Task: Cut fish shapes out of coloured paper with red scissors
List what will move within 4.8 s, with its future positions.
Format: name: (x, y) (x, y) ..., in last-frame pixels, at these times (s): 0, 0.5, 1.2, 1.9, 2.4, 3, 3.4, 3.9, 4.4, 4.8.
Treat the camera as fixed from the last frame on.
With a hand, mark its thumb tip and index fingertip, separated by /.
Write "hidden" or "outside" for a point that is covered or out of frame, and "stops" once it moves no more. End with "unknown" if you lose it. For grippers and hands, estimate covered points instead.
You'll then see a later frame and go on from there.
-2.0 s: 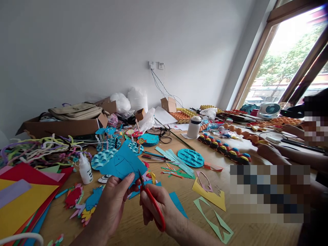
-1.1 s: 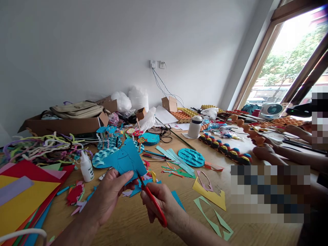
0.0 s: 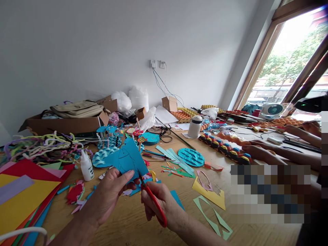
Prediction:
left hand: (139, 170)/(139, 175) (135, 171)/(135, 175) (132, 171)/(125, 179) (134, 171)/(124, 179) (133, 170)/(122, 181) (137, 172)/(128, 184) (139, 171)/(128, 184) (140, 172)/(132, 184) stops
right hand: (139, 190)/(144, 203) (137, 192)/(145, 203) (136, 195)/(144, 206) (137, 196)/(147, 206) (137, 196)/(145, 206) (137, 191)/(144, 203) (137, 191)/(143, 205) (139, 189)/(142, 204) stops

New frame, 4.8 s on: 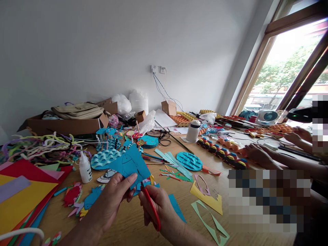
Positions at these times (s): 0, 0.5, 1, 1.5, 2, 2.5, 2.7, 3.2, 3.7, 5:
blue paper with fish outline: (131, 165) (131, 167) (131, 169) (131, 169) (132, 169) (133, 169) (133, 169) (124, 183) (130, 180) (135, 184)
left hand: (139, 173)/(130, 185) (138, 172)/(128, 188) (137, 172)/(128, 188) (137, 173)/(127, 191) (139, 174)/(129, 190) (139, 173)/(130, 189) (136, 170)/(132, 180) (125, 172)/(125, 163) (129, 168)/(123, 161) (136, 174)/(137, 172)
right hand: (137, 190)/(143, 205) (136, 191)/(142, 206) (135, 192)/(142, 206) (136, 191)/(143, 206) (136, 192)/(143, 205) (136, 193)/(145, 205) (137, 193)/(145, 204) (135, 204)/(146, 212) (139, 202)/(143, 210) (138, 204)/(142, 213)

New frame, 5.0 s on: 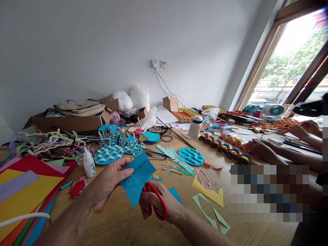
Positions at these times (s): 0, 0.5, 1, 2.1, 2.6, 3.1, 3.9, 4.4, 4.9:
red scissors: (155, 194) (158, 194) (157, 196) (158, 204) (158, 196) (159, 202) (154, 209) (154, 209) (153, 203)
blue paper with fish outline: (137, 177) (139, 177) (139, 176) (141, 176) (137, 182) (131, 191) (121, 208) (121, 207) (127, 190)
right hand: (140, 196)/(145, 204) (145, 187)/(150, 211) (144, 188)/(148, 210) (141, 193)/(142, 205) (149, 192)/(148, 208) (146, 206)/(149, 213) (141, 217)/(152, 219) (142, 218)/(154, 216) (142, 204)/(143, 214)

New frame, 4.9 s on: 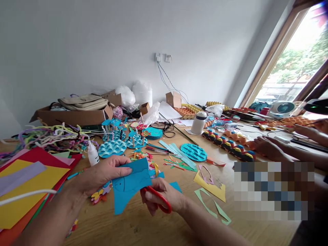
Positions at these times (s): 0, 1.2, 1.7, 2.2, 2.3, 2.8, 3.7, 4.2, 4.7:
red scissors: (156, 195) (161, 188) (158, 190) (160, 198) (161, 198) (161, 197) (162, 192) (160, 188) (161, 187)
blue paper with fish outline: (131, 182) (144, 171) (143, 170) (146, 169) (146, 168) (146, 168) (146, 170) stops
left hand: (135, 170)/(136, 170) (147, 162)/(143, 166) (145, 161)/(144, 160) (146, 161)/(147, 158) (146, 161)/(147, 158) (145, 161)/(146, 157) (146, 161)/(148, 161) (143, 161)/(145, 160) (144, 162)/(147, 163)
right hand: (145, 195)/(146, 205) (153, 185)/(154, 199) (146, 194)/(148, 196) (144, 182)/(139, 192) (145, 181)/(139, 192) (145, 181)/(141, 194) (146, 182)/(141, 197) (146, 182)/(150, 192) (149, 181)/(150, 192)

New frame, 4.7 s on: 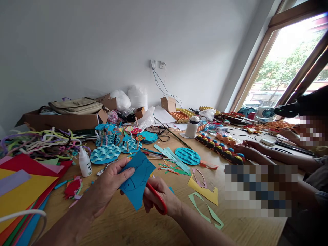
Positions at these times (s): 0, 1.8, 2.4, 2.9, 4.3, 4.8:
red scissors: (154, 193) (147, 206) (162, 192) (144, 208) (150, 166) (161, 162)
blue paper with fish outline: (137, 177) (130, 195) (103, 213) outside (131, 180) (138, 168)
small blue paper offcut: hidden (136, 169) (150, 216) hidden hidden hidden
left hand: (137, 168)/(140, 168) (135, 185)/(136, 184) (109, 199)/(109, 198) (102, 227)/(105, 219) unknown
right hand: (142, 188)/(143, 199) (134, 200)/(138, 208) (159, 204)/(160, 198) (153, 218)/(144, 207) (139, 175)/(143, 169) (149, 164)/(153, 161)

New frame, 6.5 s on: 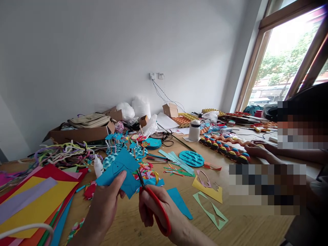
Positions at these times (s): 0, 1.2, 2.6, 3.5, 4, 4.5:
red scissors: (152, 200) (141, 206) (141, 203) (144, 205) stops
left hand: (127, 170)/(117, 186) (125, 170)/(120, 177) (129, 171)/(125, 173) (133, 172)/(130, 181) (132, 174)/(129, 179) (131, 174)/(131, 176)
right hand: (141, 190)/(143, 212) (131, 189)/(132, 209) (130, 189)/(130, 204) (132, 187)/(133, 205) (132, 187)/(135, 205) (133, 189)/(135, 207)

